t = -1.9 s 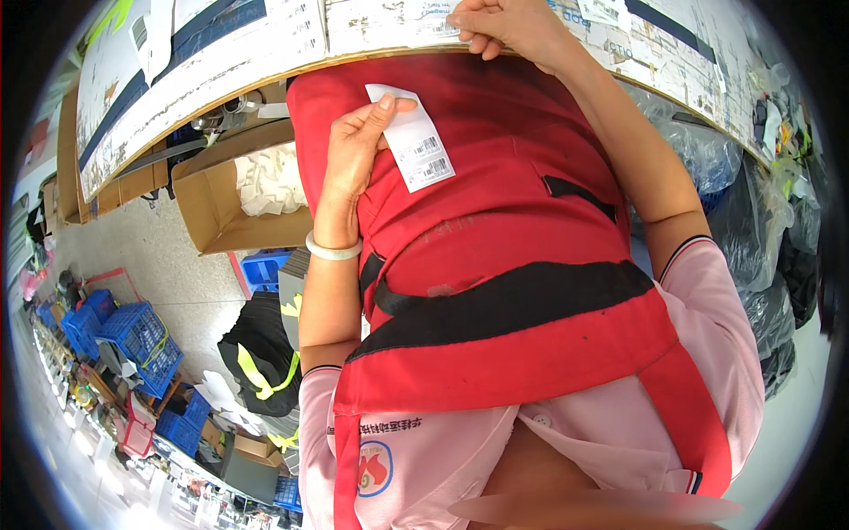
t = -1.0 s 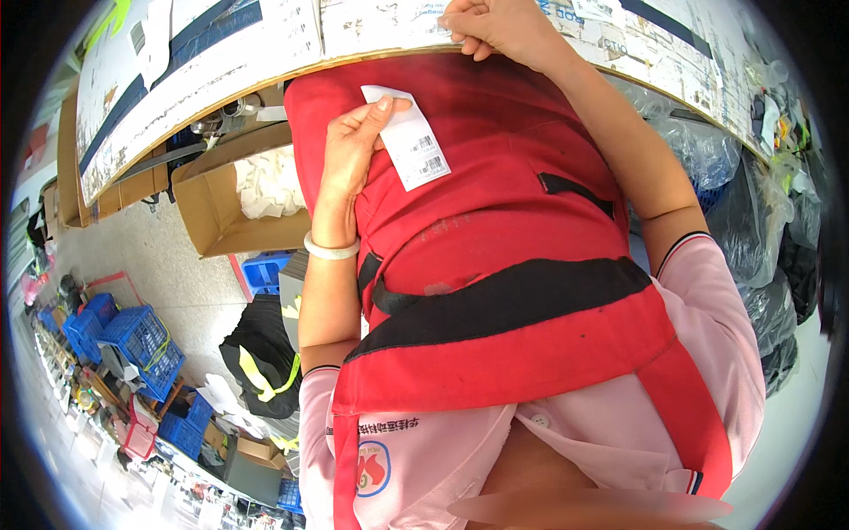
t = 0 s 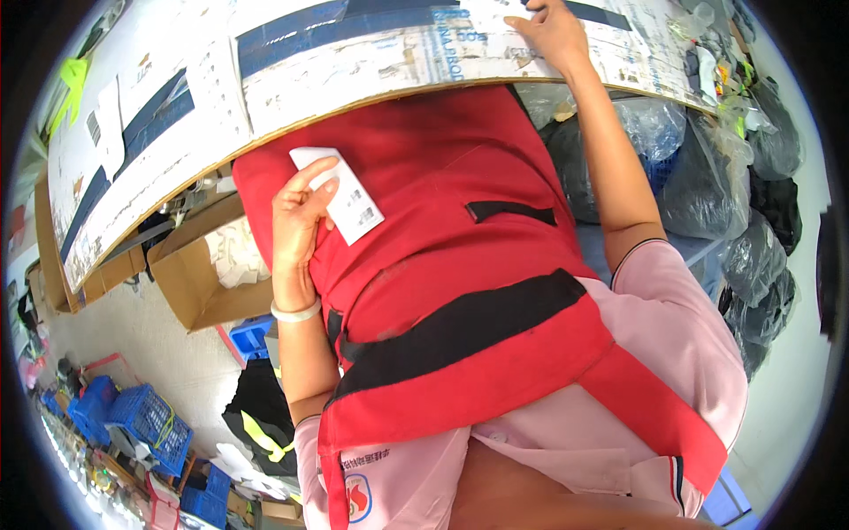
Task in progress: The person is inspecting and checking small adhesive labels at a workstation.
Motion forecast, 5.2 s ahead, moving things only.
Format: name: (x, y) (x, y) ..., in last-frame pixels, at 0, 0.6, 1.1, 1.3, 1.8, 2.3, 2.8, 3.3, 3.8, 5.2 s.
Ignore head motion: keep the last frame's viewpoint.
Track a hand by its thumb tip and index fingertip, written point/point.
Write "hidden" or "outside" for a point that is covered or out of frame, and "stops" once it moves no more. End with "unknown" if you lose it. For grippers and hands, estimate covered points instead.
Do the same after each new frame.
white label backing strip: (340, 195) (333, 172) (341, 183) (341, 187) (341, 187) (341, 187) (341, 187) (334, 190) (340, 188) (338, 175)
small barcode label: (349, 200) (335, 168) (348, 104) (347, 84) (343, 83) (341, 85) (341, 86) (452, 23) (426, 58) hidden
small barcode label: (362, 221) (355, 183) (362, 204) (362, 216) (362, 215) (361, 213) (361, 213) (356, 216) (359, 219) (368, 192)
left hand: (333, 178)/(335, 162) (342, 176)/(346, 167) (309, 159)/(347, 175) (312, 161)/(345, 175) unknown
right hand: (515, 19)/(536, 10) (352, 162)/(356, 169) (364, 92)/(364, 94) (365, 67)/(371, 76) (360, 69)/(368, 77) (358, 70)/(368, 76) (359, 71)/(367, 80) (474, 19)/(473, 24) (451, 42)/(451, 51) (380, 194)/(392, 186)

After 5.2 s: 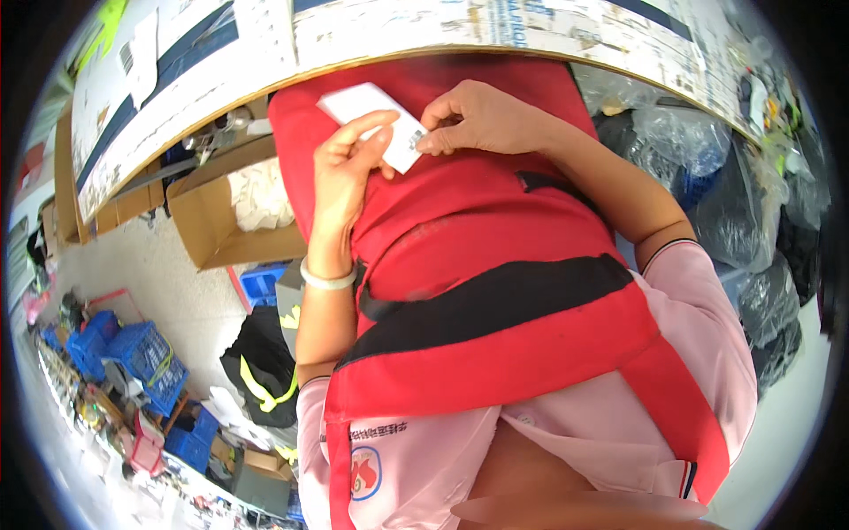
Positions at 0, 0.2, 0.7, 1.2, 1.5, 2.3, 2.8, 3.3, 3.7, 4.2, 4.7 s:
white label backing strip: (381, 123) (370, 118) (368, 113) (372, 126) (373, 126) (372, 126) (371, 127) (332, 139) (248, 196) hidden hidden
small barcode label: (410, 146) (389, 129) (397, 95) (399, 34) (398, 35) (396, 37) (458, 25) (566, 1) hidden hidden hidden
left hand: (390, 134)/(393, 117) (385, 133)/(391, 118) (366, 127)/(391, 132) (362, 118)/(385, 126) (365, 120)/(385, 125) (368, 119)/(386, 123) (366, 124)/(380, 125) (325, 145)/(331, 129) (242, 206)/(244, 200) (311, 107)/(313, 93) (362, 61)/(365, 53)
right hand: (423, 148)/(435, 144) (404, 130)/(412, 138) (416, 84)/(414, 86) (420, 22)/(424, 32) (418, 22)/(424, 30) (415, 26)/(422, 34) (475, 13)/(474, 20) (584, 7)/(591, 2) outside (471, 5)/outside (463, 32)/(456, 29)

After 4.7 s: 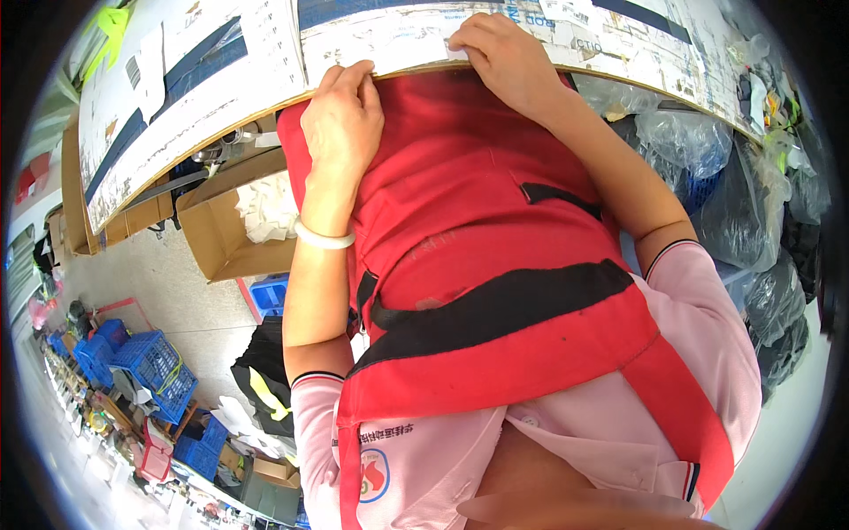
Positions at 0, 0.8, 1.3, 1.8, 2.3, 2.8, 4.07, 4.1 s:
white label backing strip: (277, 42) (277, 42) (268, 120) (350, 193) (353, 194) (369, 185) (360, 180) (361, 179)
small barcode label: hidden hidden hidden (338, 137) (354, 143) (373, 131) (411, 50) (411, 50)
left hand: (368, 77)/(371, 68) (373, 124)/(376, 114) (252, 137)/(304, 108) (352, 139)/(363, 134) (365, 139)/(366, 128) (383, 134)/(380, 129) (353, 135)/(359, 138) (353, 135)/(359, 138)
right hand: (466, 45)/(459, 43) (304, 88)/(283, 64) (325, 140)/(315, 133) (363, 120)/(360, 123) (374, 146)/(370, 154) (393, 120)/(389, 126) (433, 71)/(407, 14) (429, 71)/(402, 15)

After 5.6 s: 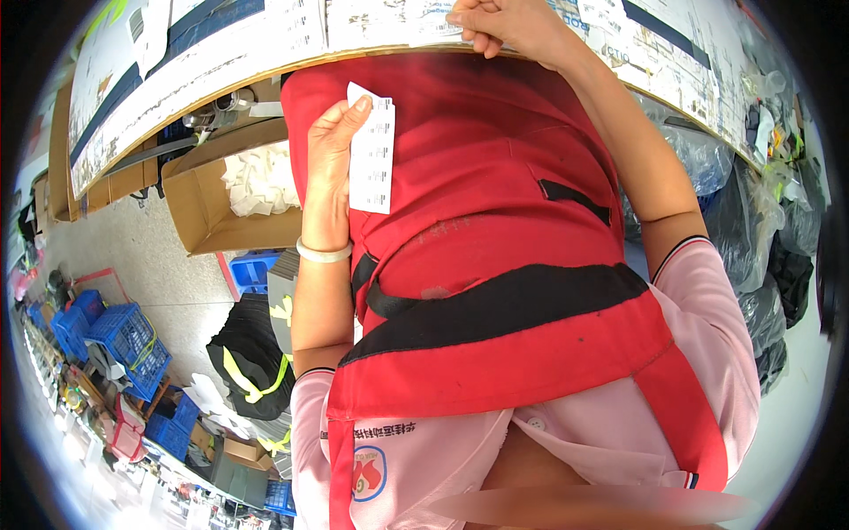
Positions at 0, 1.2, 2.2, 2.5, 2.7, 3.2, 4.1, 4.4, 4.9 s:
small barcode label: (435, 28) outside hidden hidden hidden hidden hidden hidden hidden
small barcode label: (377, 107) (366, 116) (388, 108) (378, 118) (434, 30) (436, 27) (433, 26) (431, 26) (472, 29)
left hand: (364, 103)/(371, 104) (356, 107)/(362, 112) (372, 100)/(381, 107) (349, 88)/(370, 96) stops
right hand: (459, 15)/(463, 26) outside/(565, 3) (405, 106)/(406, 104) (402, 129)/(403, 122) (457, 24)/(453, 26) (461, 18)/(463, 25) (457, 17)/(461, 27) (456, 17)/(460, 27) (498, 16)/(500, 28)

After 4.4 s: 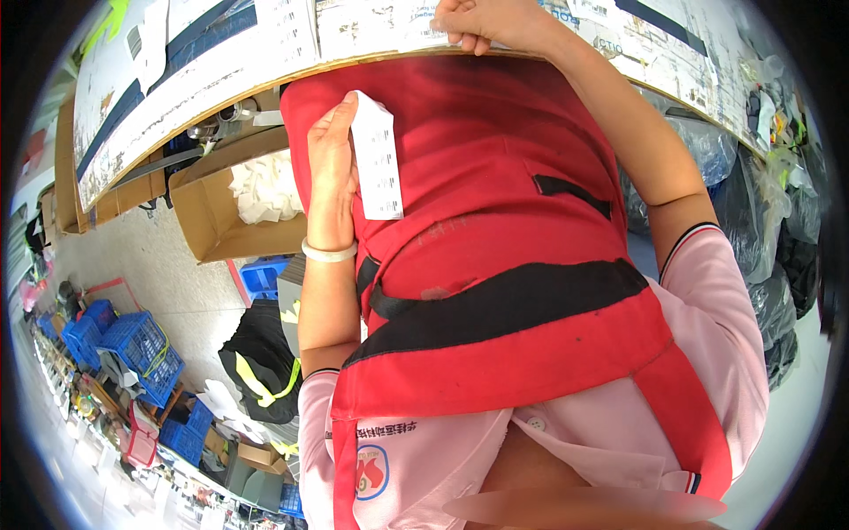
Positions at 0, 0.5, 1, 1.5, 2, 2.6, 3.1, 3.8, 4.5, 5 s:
white label backing strip: (378, 158) (377, 155) (368, 161) (380, 151) (400, 145) (401, 135) (401, 137) (400, 138) (400, 134) (383, 137)
small barcode label: (421, 30) (459, 30) (572, 0) hidden hidden hidden hidden hidden hidden hidden
small barcode label: (375, 135) (376, 134) (367, 139) (375, 134) (382, 120) (433, 21) (423, 28) (423, 30) (444, 24) (584, 6)
small barcode label: hidden hidden hidden hidden hidden (392, 118) (393, 120) (392, 120) (393, 118) (375, 122)
left hand: (350, 97)/(374, 106) (349, 95)/(371, 103) (335, 100)/(358, 103) (323, 92)/(336, 72) (401, 128)/(400, 109) (360, 94)/(390, 105) (369, 102)/(390, 106) (370, 99)/(391, 104) (366, 98)/(389, 102) (367, 116)/(375, 98)
right hand: (443, 20)/(449, 29) (484, 17)/(488, 28) (589, 9)/(612, 10) (390, 145)/(402, 149) (404, 104)/(406, 108) (457, 17)/(462, 22) (447, 19)/(452, 27) (444, 18)/(453, 29) (468, 13)/(468, 21) (604, 12)/(619, 11)

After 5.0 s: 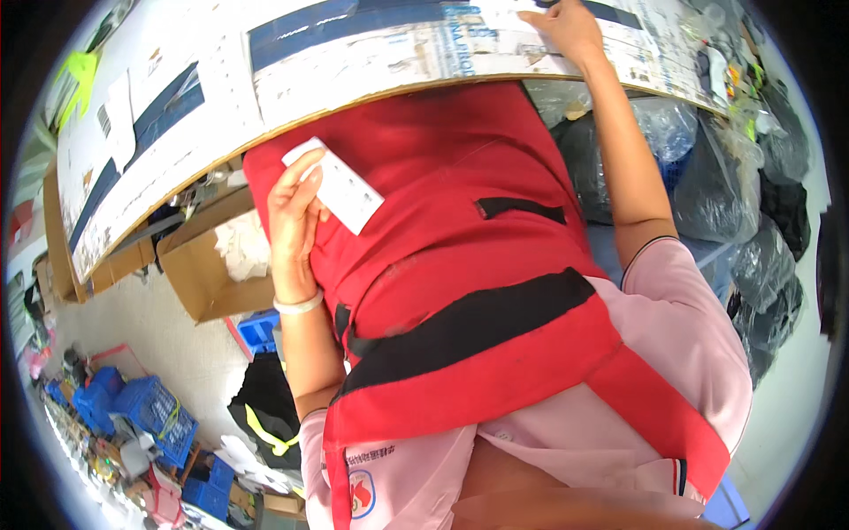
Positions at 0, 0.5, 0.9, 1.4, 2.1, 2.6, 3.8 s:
white label backing strip: (337, 187) (341, 176) (347, 172) (351, 182) stops
small barcode label: (326, 174) (332, 164) (349, 160) (354, 74) (350, 78) (350, 80) (509, 12)
left hand: (318, 170)/(324, 151) (330, 168)/(331, 152) (329, 164)/(344, 160) (319, 154)/(342, 158) stops
right hand: (528, 14)/(544, 9) (356, 164)/(360, 166) (357, 139)/(356, 139) (374, 61)/(378, 67) (369, 66)/(377, 72) (370, 67)/(377, 72) (523, 13)/(541, 10)

